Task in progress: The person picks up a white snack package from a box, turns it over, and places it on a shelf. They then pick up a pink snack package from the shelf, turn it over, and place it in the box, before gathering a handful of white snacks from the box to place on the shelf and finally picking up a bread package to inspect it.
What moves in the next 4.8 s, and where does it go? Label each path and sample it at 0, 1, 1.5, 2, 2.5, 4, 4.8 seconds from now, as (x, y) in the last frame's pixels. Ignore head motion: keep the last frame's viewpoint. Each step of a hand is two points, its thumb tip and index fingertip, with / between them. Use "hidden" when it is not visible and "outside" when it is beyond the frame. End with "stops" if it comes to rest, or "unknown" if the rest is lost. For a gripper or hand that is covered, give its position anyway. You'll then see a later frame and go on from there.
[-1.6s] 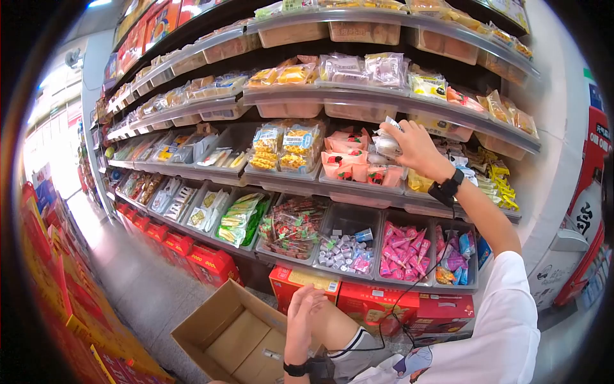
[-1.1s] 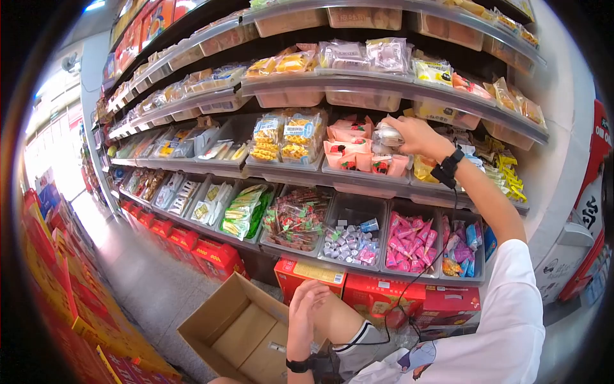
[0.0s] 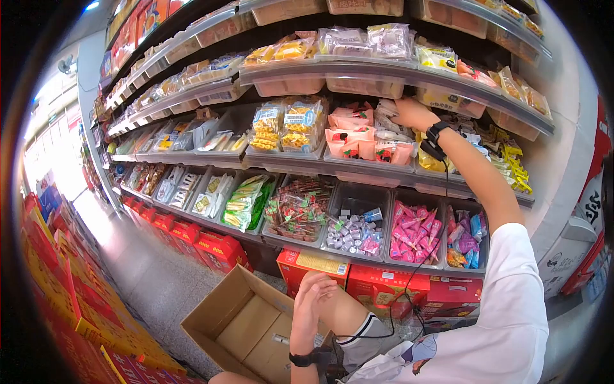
right hand: (395, 120)/(391, 100) (383, 117)/(382, 99) (373, 109)/(378, 102) (382, 124)/(373, 111) (396, 122)/(383, 113) (400, 116)/(398, 113) (382, 117)/(384, 109)

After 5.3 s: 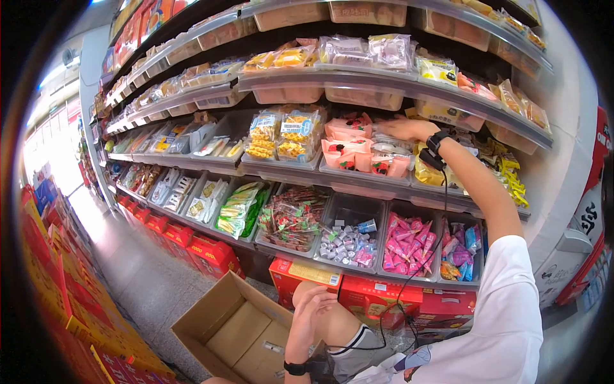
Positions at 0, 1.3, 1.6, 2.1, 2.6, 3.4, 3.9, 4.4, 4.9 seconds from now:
left hand: (317, 297)/(325, 288) (317, 296)/(326, 287) (320, 297)/(328, 288) (319, 297)/(329, 289) (316, 296)/(325, 288) (285, 294)/(296, 285) (227, 320)/(228, 309) (224, 313)/(231, 312) (221, 317)/(227, 315)
right hand: (379, 127)/(379, 123) (368, 121)/(372, 117) (364, 133)/(369, 118) (360, 140)/(365, 122) (370, 122)/(371, 116) (293, 339)/(287, 334) (225, 333)/(223, 334) (229, 322)/(226, 322) (227, 322)/(226, 323)

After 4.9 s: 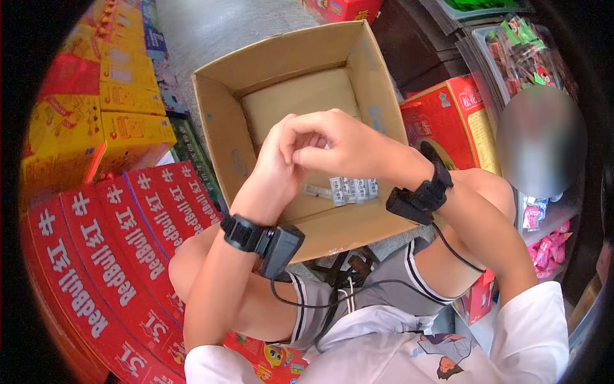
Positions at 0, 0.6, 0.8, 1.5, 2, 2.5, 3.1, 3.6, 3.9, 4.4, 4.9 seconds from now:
handful of white snack packets: (349, 190) (349, 190) (349, 190) (325, 199) (309, 205) (322, 196) (320, 178) (337, 183) (346, 186) (346, 186) (339, 189)
open cardboard box: (303, 139) (303, 139) (303, 139) (269, 163) (270, 163) (265, 164) (264, 164) (281, 162) (308, 147) stops
left hand: (294, 118)/(311, 124) (289, 88)/(292, 88) (297, 87)/(296, 89) (263, 94)/(276, 107) (284, 95)/(290, 103) (297, 106)/(292, 104) (305, 117)/(295, 106) (324, 120)/(312, 114) (323, 140)/(312, 141) (326, 186)/(326, 190) (335, 187)/(335, 188)
right hand: (301, 157)/(296, 157) (287, 133)/(285, 128) (281, 158)/(272, 147) (311, 190)/(302, 174) (312, 209)/(302, 193) (318, 213)/(298, 207) (324, 199)/(315, 172) (338, 196)/(347, 166) (340, 194)/(359, 165) (333, 195)/(360, 168) (333, 196)/(346, 166)

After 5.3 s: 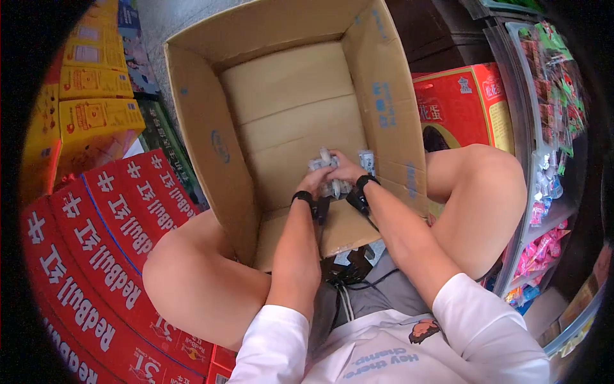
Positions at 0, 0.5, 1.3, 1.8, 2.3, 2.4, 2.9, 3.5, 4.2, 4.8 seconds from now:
handful of white snack packets: (329, 173) (326, 172) (350, 99) (574, 311) (550, 285) (550, 281) (551, 300) (542, 288) (541, 292) (539, 278)
left hand: (334, 165)/(336, 167) (330, 162)/(331, 164) (371, 93)/(353, 82) (561, 325)/(589, 293) (540, 308)/(566, 277) (538, 304)/(566, 269) (539, 314)/(568, 278) (529, 314)/(560, 259) (533, 318)/(560, 276) (536, 291)/(548, 267)
right hand: (325, 179)/(327, 153) (321, 180)/(319, 154) (341, 114)/(345, 68) unknown

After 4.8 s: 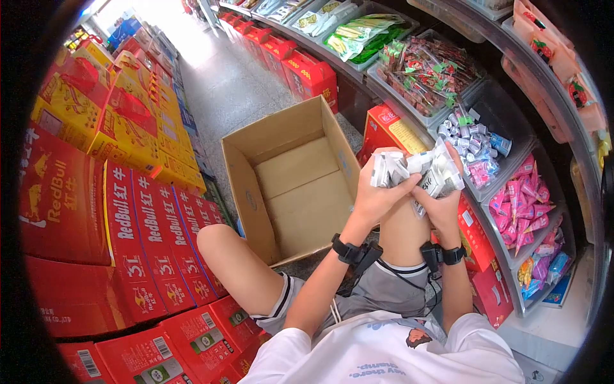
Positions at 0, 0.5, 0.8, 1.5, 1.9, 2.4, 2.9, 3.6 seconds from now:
handful of white snack packets: (418, 171) (418, 165) (409, 163) (412, 163) (415, 183) (587, 107) hidden hidden
left hand: (417, 178)/(402, 154) (413, 169)/(398, 147) (416, 169)/(403, 145) (415, 176)/(395, 143) (439, 218)/(423, 167) (594, 171)/(576, 118) unknown
right hand: (413, 189)/(444, 145) (415, 178)/(447, 139) (408, 186)/(440, 139) (400, 195)/(434, 133) (420, 214)/(442, 142) unknown

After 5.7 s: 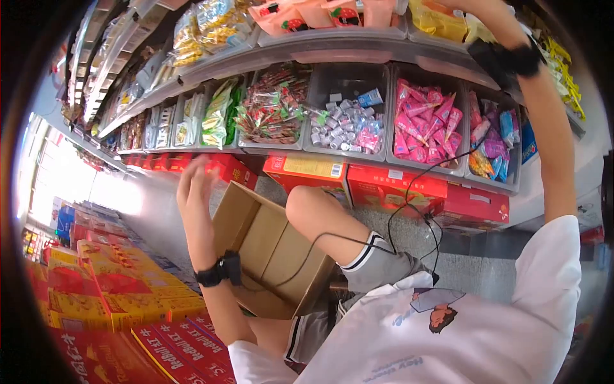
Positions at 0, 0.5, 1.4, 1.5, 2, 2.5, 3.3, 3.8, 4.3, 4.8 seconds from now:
left hand: (201, 182)/(205, 172) (242, 240)/(247, 237) (263, 261)/(266, 262) (264, 261)/(267, 262) (266, 253)/(270, 254) (264, 245)/(268, 245) (271, 249)/(275, 249) (273, 251)/(277, 251) (274, 254)/(279, 255) (275, 255)/(280, 255)
right hand: outside (427, 246)/(421, 232) (435, 301)/(428, 302) (435, 304)/(427, 303) (436, 302)/(432, 300) (438, 295)/(436, 296) (436, 283)/(435, 288) (435, 284)/(427, 280) (435, 276)/(423, 279) (429, 264)/(420, 275)

